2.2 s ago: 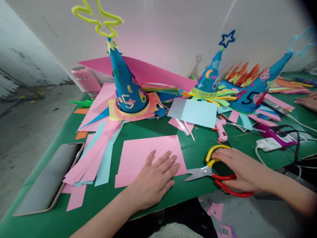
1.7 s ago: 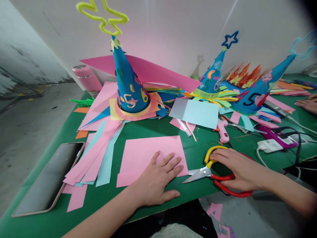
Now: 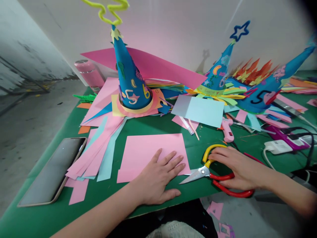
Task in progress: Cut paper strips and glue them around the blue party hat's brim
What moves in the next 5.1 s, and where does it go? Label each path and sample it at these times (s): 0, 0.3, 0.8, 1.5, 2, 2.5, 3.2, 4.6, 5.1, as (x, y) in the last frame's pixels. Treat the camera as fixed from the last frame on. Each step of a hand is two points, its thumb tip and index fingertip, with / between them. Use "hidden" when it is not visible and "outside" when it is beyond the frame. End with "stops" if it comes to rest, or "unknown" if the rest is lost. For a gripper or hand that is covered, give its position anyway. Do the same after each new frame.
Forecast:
scissors with red and yellow handles: (209, 173) (209, 174) (205, 175) (206, 176) (201, 176) (199, 178) (195, 180) (188, 182) (180, 182)
pink paper sheet: (153, 157) (154, 157) (154, 158) (156, 159) (156, 158) (156, 159) (157, 160) (162, 158) (163, 157)
right hand: (223, 178)/(208, 161) (220, 177)/(207, 161) (217, 180)/(205, 163) (218, 181)/(205, 164) (214, 181)/(200, 164) (211, 183)/(199, 166) (207, 184)/(195, 168) (200, 187)/(188, 170) (191, 189)/(180, 175)

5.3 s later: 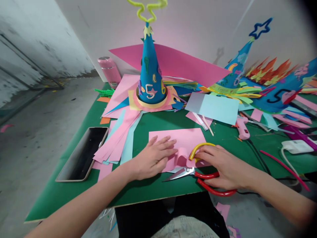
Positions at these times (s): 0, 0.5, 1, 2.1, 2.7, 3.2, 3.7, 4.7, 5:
scissors with red and yellow handles: (195, 172) (195, 169) (197, 168) (192, 170) (189, 171) (186, 171) (181, 172) (213, 139) (208, 138)
pink paper sheet: (177, 148) (172, 145) (174, 144) (169, 145) (169, 145) (169, 146) (169, 145) (172, 144) (172, 144)
pink paper strip: hidden hidden hidden hidden hidden hidden hidden (186, 151) (138, 120)
left hand: (167, 159)/(179, 155) (161, 170)/(170, 160) (160, 169)/(173, 158) (152, 165)/(169, 160) (153, 165)/(169, 160) (154, 165)/(170, 159) (157, 165)/(167, 164) (170, 158)/(167, 159) (114, 127)/(119, 134)
right hand: (206, 177)/(195, 164) (205, 176)/(195, 159) (206, 175)/(197, 157) (202, 176)/(192, 160) (199, 177)/(187, 159) (198, 177)/(185, 159) (193, 178)/(180, 162) (213, 146)/(215, 134) (207, 146)/(211, 136)

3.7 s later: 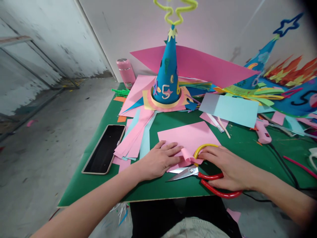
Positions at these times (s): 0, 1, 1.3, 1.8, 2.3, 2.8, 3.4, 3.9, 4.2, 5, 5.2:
scissors with red and yellow handles: (199, 172) (230, 141) (223, 140) (221, 139) (226, 131) (231, 126) (235, 128) stops
pink paper strip: hidden (202, 151) (156, 119) (131, 124) hidden hidden hidden hidden hidden hidden hidden
left hand: (173, 164)/(183, 163) (186, 157)/(183, 158) (136, 124)/(139, 131) (128, 138)/(131, 144) (194, 169)/(188, 144) (188, 174)/(187, 152) (180, 168)/(181, 170) (175, 154)/(174, 161) (192, 174)/(198, 162) (199, 191)/(197, 161) (199, 191)/(197, 161)
right hand: (211, 179)/(197, 161) (231, 148)/(232, 135) (223, 148)/(227, 137) (220, 146)/(225, 135) (227, 139)/(235, 128) (234, 133)/(240, 123) (212, 163)/(205, 163) (209, 154)/(209, 161) (207, 150)/(208, 157) (205, 149)/(209, 155) (205, 149)/(209, 155)

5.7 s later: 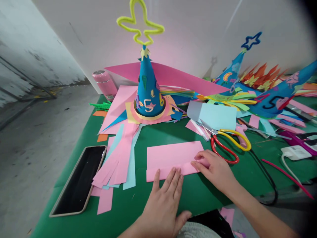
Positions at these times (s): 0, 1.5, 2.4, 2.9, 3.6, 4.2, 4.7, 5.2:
left hand: (191, 213)/(186, 177) (154, 211)/(151, 180) (179, 209)/(177, 178) (181, 208)/(179, 178) unknown
right hand: (196, 162)/(197, 160) (191, 192)/(182, 174) (194, 194)/(188, 171) (212, 186)/(209, 166) unknown

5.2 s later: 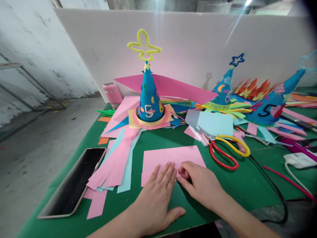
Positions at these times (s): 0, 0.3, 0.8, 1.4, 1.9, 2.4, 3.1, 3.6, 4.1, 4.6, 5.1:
scissors with red and yellow handles: (218, 143) (218, 143) (218, 143) (217, 141) (246, 158) (243, 190) (238, 197) (240, 199) (235, 199) (237, 200) (240, 200)
pink paper sheet: (173, 164) (172, 164) (169, 167) (168, 168) (169, 168) (171, 168) stops
left hand: (185, 209)/(179, 172) (183, 208)/(180, 172) (178, 208)/(178, 174) (190, 177)/(183, 175) (188, 178)/(184, 176) (187, 178)/(185, 182) (192, 178)/(196, 177) (203, 203)/(204, 180) (207, 209)/(206, 178) (207, 213)/(206, 179) (210, 216)/(206, 180)
right hand: (182, 176)/(183, 177) (199, 174)/(201, 175) (218, 169)/(217, 168) (226, 145)/(225, 138) (253, 160)/(244, 150) (262, 212)/(244, 180) (252, 206)/(236, 185) (255, 206)/(237, 184) (250, 206)/(234, 186) stops

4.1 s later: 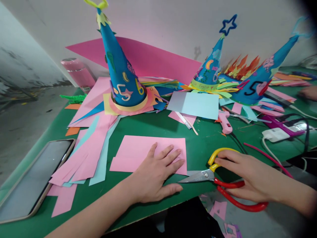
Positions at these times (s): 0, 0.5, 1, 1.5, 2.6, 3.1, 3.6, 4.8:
scissors with red and yellow handles: (214, 177) (216, 178) (218, 178) (211, 176) (207, 175) (206, 170) (204, 171) (194, 170)
pink paper sheet: (151, 155) (151, 155) (151, 156) hidden (153, 162) (156, 160) (156, 160) (159, 155)
left hand: (184, 191)/(187, 161) (184, 195)/(186, 162) (187, 197)/(187, 162) unknown
right hand: (227, 182)/(213, 165) (228, 182)/(214, 166) (229, 182)/(215, 166) (226, 182)/(212, 165) (221, 182)/(207, 164) (220, 176)/(205, 161) (219, 177)/(203, 162) (208, 175)/(193, 160)

